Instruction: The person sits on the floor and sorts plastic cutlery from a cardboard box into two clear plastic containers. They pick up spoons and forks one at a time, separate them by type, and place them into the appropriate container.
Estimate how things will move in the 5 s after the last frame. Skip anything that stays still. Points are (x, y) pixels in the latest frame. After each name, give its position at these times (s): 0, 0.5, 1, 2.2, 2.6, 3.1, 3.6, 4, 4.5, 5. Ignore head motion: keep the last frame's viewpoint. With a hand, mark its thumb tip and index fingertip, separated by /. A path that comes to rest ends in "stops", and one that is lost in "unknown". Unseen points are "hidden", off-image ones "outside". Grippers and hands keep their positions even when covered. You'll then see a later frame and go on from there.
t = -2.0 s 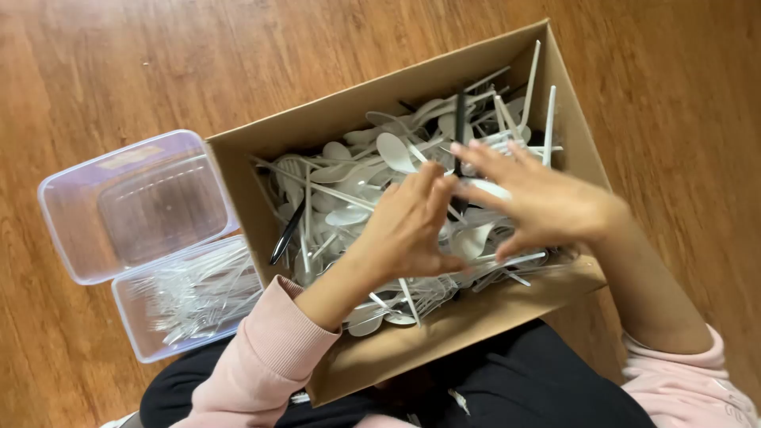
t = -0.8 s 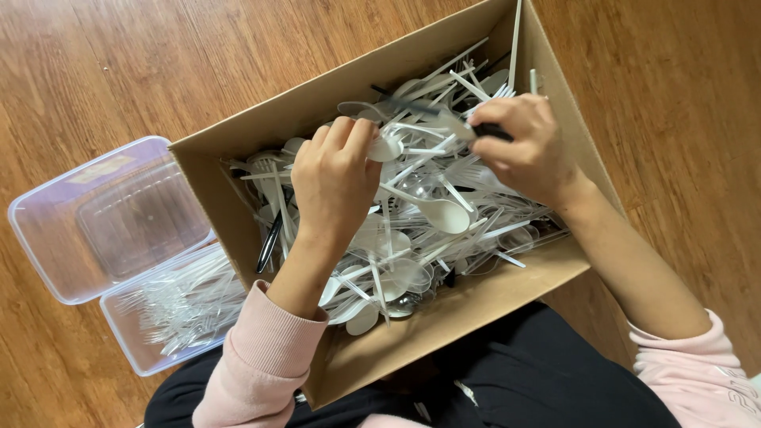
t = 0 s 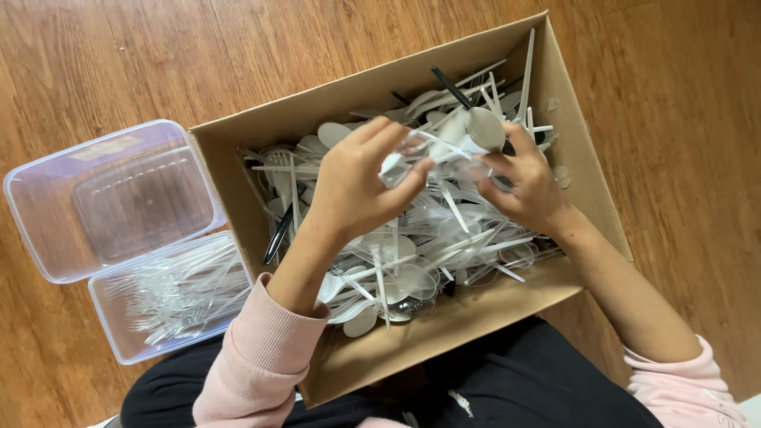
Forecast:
black plastic spoon: (470, 107) (427, 135) (443, 133) stops
clear plastic fork: hidden (448, 169) hidden (220, 284) (182, 293) hidden hidden hidden hidden hidden
bunch of clear plastic spoons: hidden (486, 159) (498, 113) hidden hidden (508, 130) (445, 134) (461, 159) (514, 124) (448, 151)
left hand: (427, 166)/(417, 151) (453, 186)/(454, 159) (400, 191)/(407, 199) (234, 278)/(214, 279) (193, 312)/(132, 321) (488, 152)/(488, 130) (439, 148)/(426, 69) (465, 178)/(453, 113) (428, 149)/(420, 119) (471, 152)/(471, 125)
right hand: (469, 174)/(471, 162) (477, 180)/(466, 172) (507, 134)/(509, 119) (529, 105)/(525, 121) (528, 135)/(526, 105) (526, 153)/(515, 150) (462, 210)/(473, 185) (456, 224)/(447, 210) (483, 186)/(480, 174) (460, 212)/(459, 196)

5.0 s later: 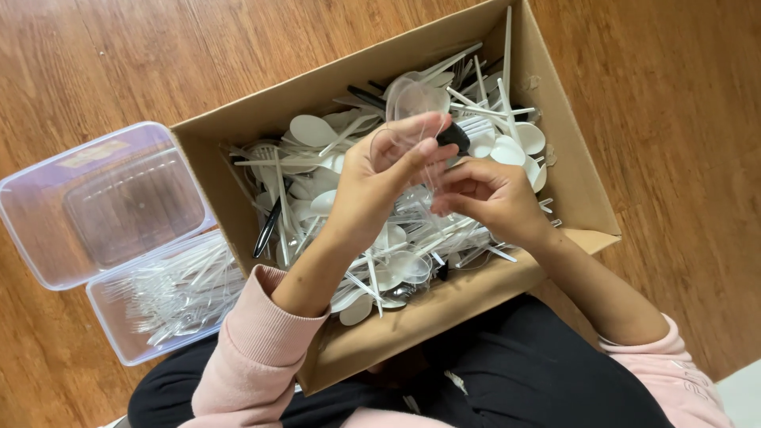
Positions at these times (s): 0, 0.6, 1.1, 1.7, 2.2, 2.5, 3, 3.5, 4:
bunch of clear plastic spoons: (421, 140) (332, 125) (352, 126) (364, 126) (457, 190) (455, 182) (282, 139) (109, 216) (128, 185)
left hand: (439, 141)/(440, 113) (326, 94)/(316, 59) (350, 106)/(338, 62) (367, 113)/(354, 71) (471, 201)/(470, 150) (472, 197)/(471, 152) (289, 169)/(285, 88) (104, 211)/(112, 214) (103, 193)/(104, 187)
right hand: (440, 202)/(438, 186) (420, 263)/(417, 246) (429, 240)/(427, 216) (454, 200)/(440, 199) (499, 149)/(519, 137) (490, 151)/(508, 124) (495, 152)/(510, 117) (505, 142)/(511, 112) (493, 154)/(503, 120)

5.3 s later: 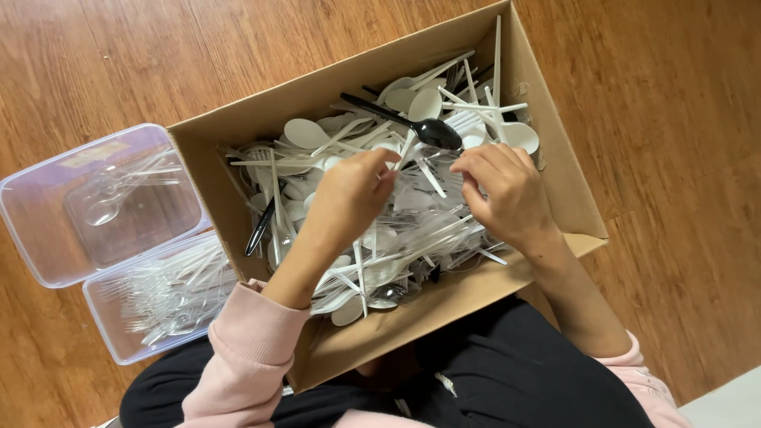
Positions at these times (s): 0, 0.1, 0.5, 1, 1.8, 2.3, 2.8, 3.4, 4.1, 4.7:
bunch of clear plastic spoons: hidden hidden (327, 111) (289, 135) (404, 159) (397, 147) (353, 146) (353, 167) (406, 199) (379, 192)
left hand: (389, 178)/(399, 164) (379, 157)/(382, 144) (274, 110)/(286, 95) (279, 106)/(295, 105) (406, 186)/(408, 177) (396, 170)/(396, 167) (358, 147)/(357, 103) (351, 144)/(345, 96) (382, 150)/(402, 135) (377, 165)/(390, 128)
right hand: (469, 171)/(457, 172) (469, 168)/(458, 169) (435, 205)/(429, 194) (444, 228)/(443, 218) (515, 140)/(517, 126) (519, 170)/(518, 134) (530, 148)/(541, 127) (521, 183)/(530, 202) (446, 199)/(425, 164) (467, 204)/(465, 184)

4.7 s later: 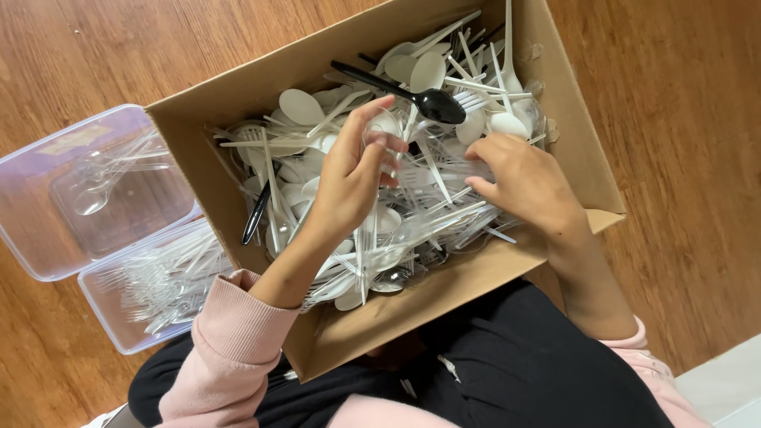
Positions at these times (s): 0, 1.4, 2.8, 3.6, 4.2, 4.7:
bunch of clear plastic spoons: (380, 172) (394, 197) (126, 163) (132, 192) stops
clear plastic fork: hidden hidden hidden hidden (512, 117) (469, 167)
left hand: (378, 143)/(390, 101) (392, 162)/(419, 111) (113, 170)/(47, 171) (379, 103)/(395, 106) (431, 140)/(438, 101) (396, 111)/(383, 111)
right hand: (474, 182)/(472, 160) (468, 179)/(453, 173) (512, 140)/(501, 135) (483, 175)/(488, 171) (560, 136)/(586, 138) (473, 180)/(465, 155)

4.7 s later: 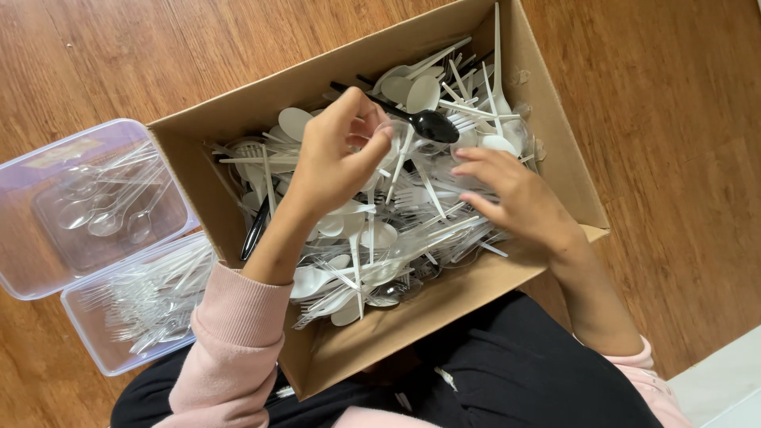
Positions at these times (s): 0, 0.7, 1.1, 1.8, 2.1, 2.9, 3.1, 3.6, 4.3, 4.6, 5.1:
clear plastic spoon: (383, 133) (105, 218) (96, 223) hidden hidden hidden hidden hidden hidden hidden hidden
clear plastic spoon: hidden hidden (375, 300) outside (389, 244) (124, 204) (119, 191) (31, 258) hidden hidden hidden
left hand: (389, 131)/(376, 131) (86, 232)/(79, 233) (82, 45)/(28, 10) outside (379, 247)/(375, 240) (131, 193)/(124, 196) (110, 186)/(100, 203) (148, 176)/(132, 161) (325, 254)/(333, 214) (315, 254)/(325, 249) (251, 242)/(227, 228)
right hand: (462, 196)/(454, 172) (468, 199)/(454, 189) (392, 263)/(372, 202) (330, 372)/(323, 357) (385, 237)/(398, 228) (412, 217)/(406, 204) (413, 212)/(404, 198) (394, 266)/(384, 253) (540, 181)/(542, 183) (521, 205)/(525, 207) (506, 195)/(519, 188)

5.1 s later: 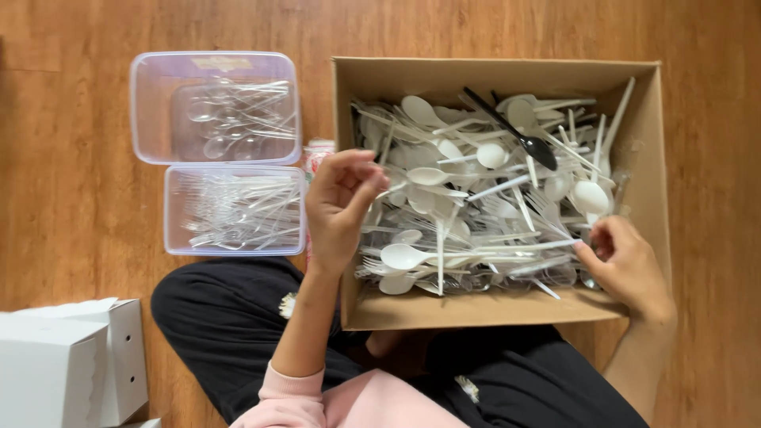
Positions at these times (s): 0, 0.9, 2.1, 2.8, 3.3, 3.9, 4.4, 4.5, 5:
clear plastic spoon: (378, 193) (302, 168) (317, 180) (254, 140) (250, 157) hidden hidden hidden hidden
large clear plastic container: (215, 108) (215, 108) (215, 108) (215, 108) (228, 122) (234, 123) stops
left hand: (380, 178)/(369, 158) (311, 164)/(300, 138) (350, 211)/(321, 153) (250, 153)/(255, 114) (284, 202)/(286, 185) (367, 159)/(381, 148) (377, 134)/(380, 123) (383, 147)/(392, 129) (397, 157)/(413, 140)
right hand: (579, 247)/(594, 246) (571, 238)/(584, 219) (511, 263)/(511, 235) (506, 255)/(503, 233) (502, 252)/(496, 235) (508, 254)/(502, 242) (507, 264)/(502, 252) stops

